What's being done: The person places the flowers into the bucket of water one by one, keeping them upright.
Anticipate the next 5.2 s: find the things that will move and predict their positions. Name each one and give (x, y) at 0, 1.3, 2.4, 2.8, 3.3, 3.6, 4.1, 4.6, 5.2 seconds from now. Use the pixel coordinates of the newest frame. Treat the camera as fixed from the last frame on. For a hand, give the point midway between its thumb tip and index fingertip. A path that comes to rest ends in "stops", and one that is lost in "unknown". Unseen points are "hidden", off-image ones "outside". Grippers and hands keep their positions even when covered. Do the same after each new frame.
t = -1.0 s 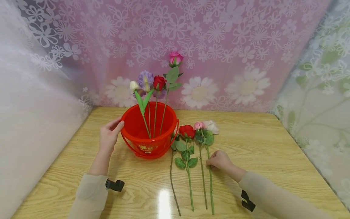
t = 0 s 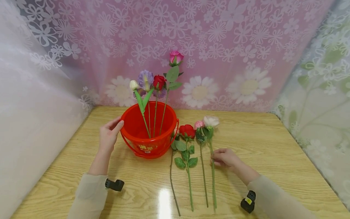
white rose: (212, 153) (213, 121) (197, 73) (188, 71) (176, 90) (172, 98) (168, 102) (170, 105) (170, 107)
right hand: (215, 155) (215, 128) (195, 83) (185, 80) (176, 96) (173, 106) (170, 112) (173, 112) (185, 116)

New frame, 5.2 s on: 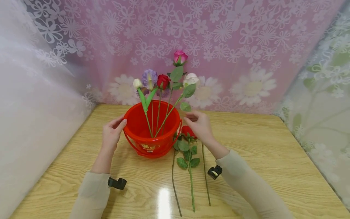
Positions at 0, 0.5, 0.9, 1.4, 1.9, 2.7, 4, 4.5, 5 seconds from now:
light pink rose: (203, 153) (203, 153) (203, 153) (203, 153) (203, 153) (203, 153) (203, 153) (205, 151) (209, 144)
right hand: (188, 116) (197, 124) (204, 133) (208, 142) (209, 149) (208, 153) (205, 156) (208, 153) (211, 147)

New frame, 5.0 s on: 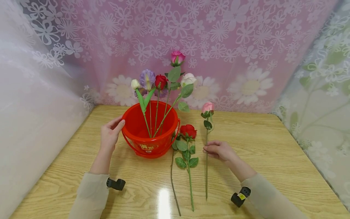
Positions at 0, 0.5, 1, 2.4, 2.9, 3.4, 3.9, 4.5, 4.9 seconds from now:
light pink rose: (207, 143) (210, 133) (207, 117) (190, 75) (176, 91) (166, 103) (163, 109) stops
right hand: (209, 146) (211, 137) (207, 120) (188, 82) (175, 99) (167, 112) (164, 117) (170, 118) (179, 122)

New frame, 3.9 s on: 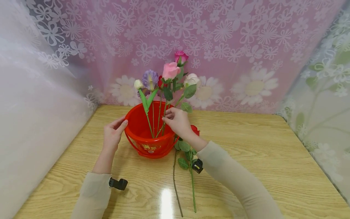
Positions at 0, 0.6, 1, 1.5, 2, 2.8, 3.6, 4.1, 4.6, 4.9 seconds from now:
large open red rose: (191, 161) (191, 161) (191, 161) (191, 161) (191, 161) (191, 161) (190, 161) (193, 157) (196, 152) (198, 148)
right hand: (167, 117) (173, 119) (182, 122) (192, 134) (196, 152) (198, 168) (194, 169) (197, 165) (200, 159) (202, 155)

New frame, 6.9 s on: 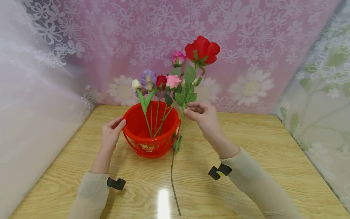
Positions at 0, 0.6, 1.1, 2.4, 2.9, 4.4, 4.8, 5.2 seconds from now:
large open red rose: (187, 97) (170, 87) (160, 98) (149, 114) stops
right hand: (189, 108) (172, 95) (162, 109) (166, 120) (178, 126) (183, 151) (182, 155) (180, 158)

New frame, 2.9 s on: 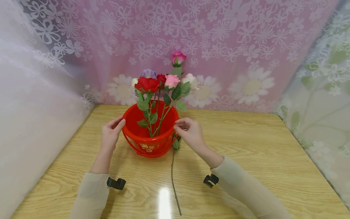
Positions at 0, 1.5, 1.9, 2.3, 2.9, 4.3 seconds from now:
right hand: (178, 125) (183, 151) (183, 154) (180, 158) (175, 160) (179, 156)

